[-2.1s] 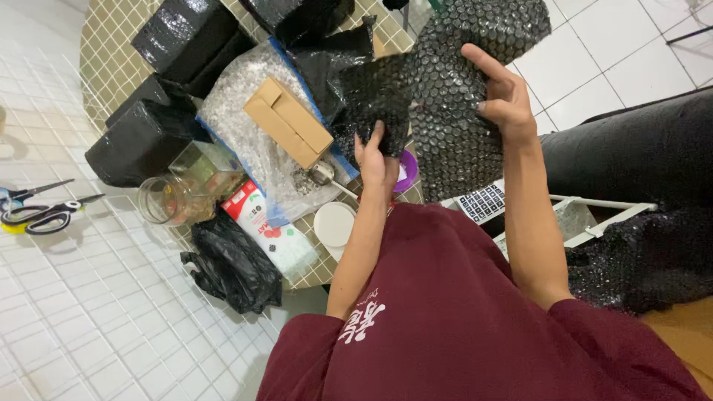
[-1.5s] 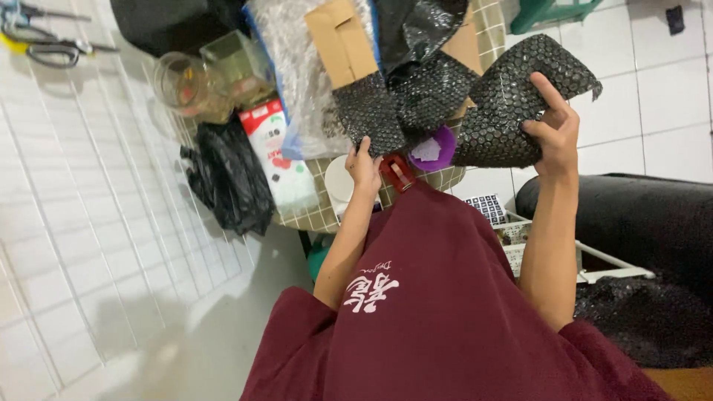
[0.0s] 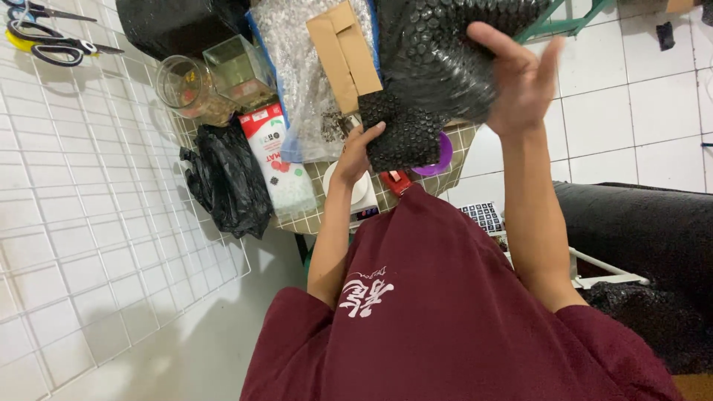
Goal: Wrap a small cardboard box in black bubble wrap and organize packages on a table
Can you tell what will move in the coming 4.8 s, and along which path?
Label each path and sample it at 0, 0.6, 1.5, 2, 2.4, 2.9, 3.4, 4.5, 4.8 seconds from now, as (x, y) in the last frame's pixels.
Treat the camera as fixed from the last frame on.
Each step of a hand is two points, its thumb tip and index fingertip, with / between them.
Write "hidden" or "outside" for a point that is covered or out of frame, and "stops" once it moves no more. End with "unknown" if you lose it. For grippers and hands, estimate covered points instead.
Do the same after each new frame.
large black bubble wrap sheet: (448, 53) (420, 14) (420, 14) (420, 14) (420, 14) (420, 14) (420, 14) outside (491, 8)
small black bubble wrap piece: (401, 131) (412, 112) (390, 78) (403, 90) (362, 82) (372, 110) (309, 120) (309, 120) (304, 123)
small black bubble wrap scrap: hidden hidden (514, 191) (493, 240) (499, 285) (556, 249) hidden hidden hidden
left hand: (383, 125)/(389, 122) (408, 109)/(381, 111) (390, 90)/(383, 81) (413, 111)/(411, 102) (399, 104)/(397, 96) (366, 117)/(352, 105) (318, 132)/(310, 135) (307, 133)/(293, 152) (360, 76)/(349, 79)
right hand: (560, 43)/(474, 32) (447, 90)/(457, 69) (513, 199)/(512, 207) (474, 252)/(473, 252) (474, 278)/(472, 281) (547, 209)/(540, 214) (485, 48)/(489, 49) outside (434, 63)/(419, 49)

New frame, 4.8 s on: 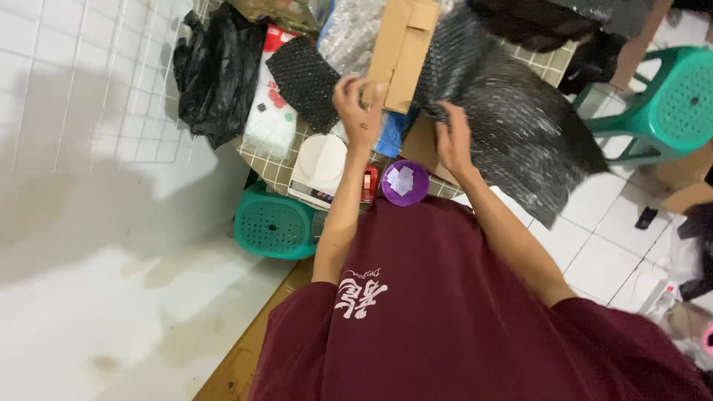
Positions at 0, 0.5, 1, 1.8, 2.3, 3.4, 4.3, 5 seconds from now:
small cardboard box: (402, 52) (400, 45) (440, 59) (479, 107) (475, 112) (469, 138) (470, 120) (475, 121)
large black bubble wrap sheet: (513, 123) (481, 111) (495, 121) (449, 104) (451, 108) (519, 127) (497, 134) (494, 136)
left hand: (374, 87)/(364, 81) (414, 93)/(375, 60) (456, 102)/(415, 66) (412, 93)/(384, 73) (413, 93)/(387, 82) (458, 153)/(465, 121) (427, 158)/(436, 157) (473, 151)/(464, 104)
right hand: (443, 125)/(440, 103) (441, 140)/(453, 111) (446, 132)/(453, 109) (477, 113)/(486, 122) (475, 117)/(482, 125) (444, 83)/(476, 67) (486, 47)/(506, 67) (488, 57)/(485, 58)

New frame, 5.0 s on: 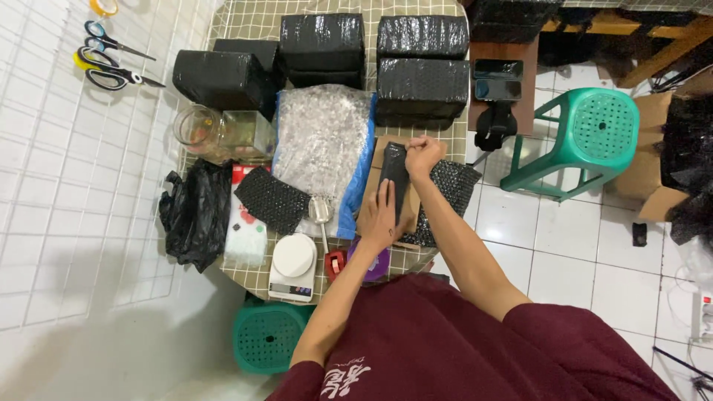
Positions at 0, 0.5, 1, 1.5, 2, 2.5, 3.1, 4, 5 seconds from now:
small cardboard box: (405, 192) (394, 178) stops
large black bubble wrap sheet: (432, 198) (430, 197) (433, 194) (439, 194) (392, 160) (403, 172) (398, 173) (368, 179) (368, 179)
left hand: (413, 215)/(390, 181) (414, 213)/(389, 178) (414, 204)/(387, 179) (412, 206)/(388, 182) (415, 240)/(396, 194) (390, 220)/(378, 182) (396, 203)/(398, 178) (375, 193)/(374, 193) (382, 196)/(370, 189)
right hand: (414, 142)/(412, 143) (459, 166)/(471, 168) (455, 201)/(454, 208) (475, 204)/(478, 196) (366, 187)/(368, 160) (374, 194)/(370, 198) (388, 181)/(395, 179) (406, 191)/(414, 198) (393, 203)/(406, 205)

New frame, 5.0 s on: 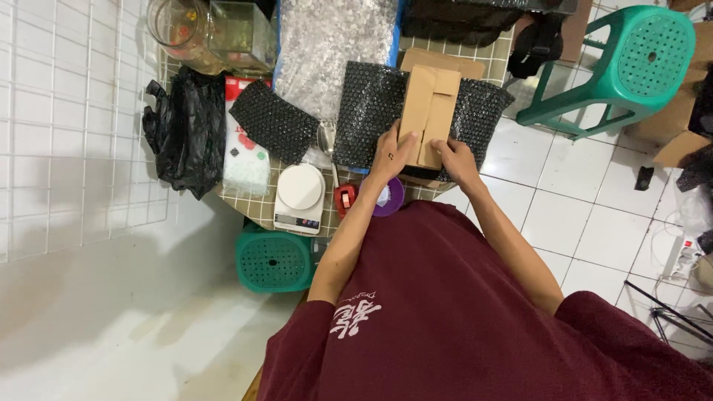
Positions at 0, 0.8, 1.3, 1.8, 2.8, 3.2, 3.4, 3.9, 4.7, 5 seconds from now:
small cardboard box: (429, 116) (432, 98) (429, 97) (432, 101) (432, 101) (432, 101) (430, 102) (428, 104) (423, 110) (423, 110)
left hand: (416, 131)/(398, 121) (418, 109)/(403, 102) (421, 22)/(425, 25) (438, 19)/(432, 34) (398, 60)/(420, 50) (399, 61)/(409, 53) (397, 101)/(398, 96) (412, 124)/(406, 121) (278, 121)/(250, 137) (273, 134)/(244, 139)
right hand: (427, 139)/(437, 141) (431, 121)/(436, 131) (435, 129)/(455, 116) (417, 161)/(464, 117) (457, 145)/(452, 115) (463, 115)/(455, 115) (446, 117)/(447, 106) (429, 127)/(444, 117) (468, 117)/(471, 111) (470, 114)/(469, 106)

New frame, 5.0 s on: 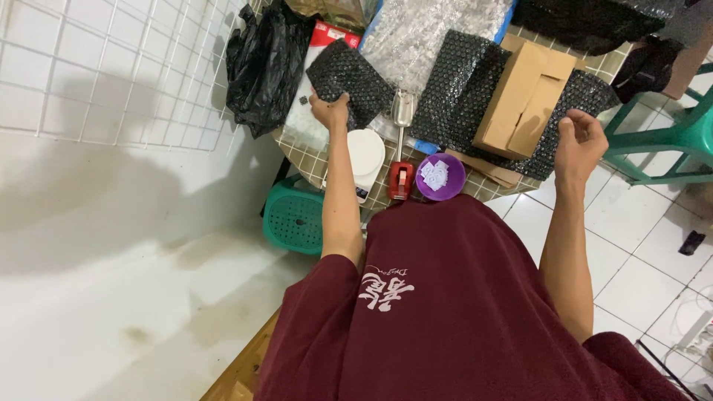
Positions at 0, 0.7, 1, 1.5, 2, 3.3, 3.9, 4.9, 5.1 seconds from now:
small cardboard box: (524, 100) (524, 100) (524, 100) (524, 100) (524, 100) (552, 81) (563, 69) (569, 74) (572, 71)
small black bubble wrap piece: (350, 81) (443, 81) (494, 97) (584, 107) (596, 114) (693, 17) (576, 33) (541, 41) (542, 39)
small black bubble wrap piece: hidden hidden hidden (435, 114) (412, 106) (400, 121) stops
left hand: (344, 92)/(314, 91) (438, 109)/(430, 68) (456, 82)/(431, 99) (433, 74)/(418, 92) (403, 89)/(404, 94) (574, 120)/(538, 68) (565, 110)/(545, 74) (569, 118)/(547, 88) (571, 111)/(551, 79)
right hand: (568, 120)/(569, 112) (486, 105)/(496, 61) (515, 76)/(524, 82) (610, 91)/(618, 102) (617, 105)/(625, 105) (697, 41)/(676, 40) (596, 58)/(587, 79) (573, 32)/(556, 40) (571, 32)/(555, 39)

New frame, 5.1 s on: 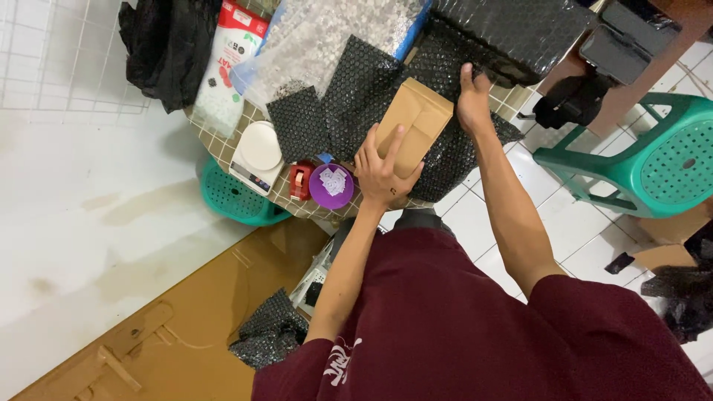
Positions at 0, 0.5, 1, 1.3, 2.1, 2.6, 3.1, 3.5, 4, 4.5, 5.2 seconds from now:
small black bubble wrap piece: (448, 61) (448, 59) (448, 58) (447, 59) (447, 58) (447, 55) (432, 58) (420, 84) (420, 100) stops
left hand: (422, 160)/(401, 127) (424, 154)/(404, 119) (423, 151)/(405, 115) (424, 150)/(404, 113) (425, 150)/(406, 112) (422, 150)/(404, 113) (423, 154)/(402, 114) (423, 157)/(404, 115) (419, 157)/(402, 116) (398, 153)/(393, 123) (373, 175)/(411, 122)
right hand: (469, 62)/(461, 63) (465, 60)/(459, 58) (464, 59)/(460, 70) (463, 62)/(474, 83) (458, 60)/(458, 80) (453, 65)/(471, 80) (435, 60)/(435, 46) (437, 85)/(426, 78) (418, 114)/(412, 112) (403, 142)/(407, 114) (380, 185)/(407, 113)

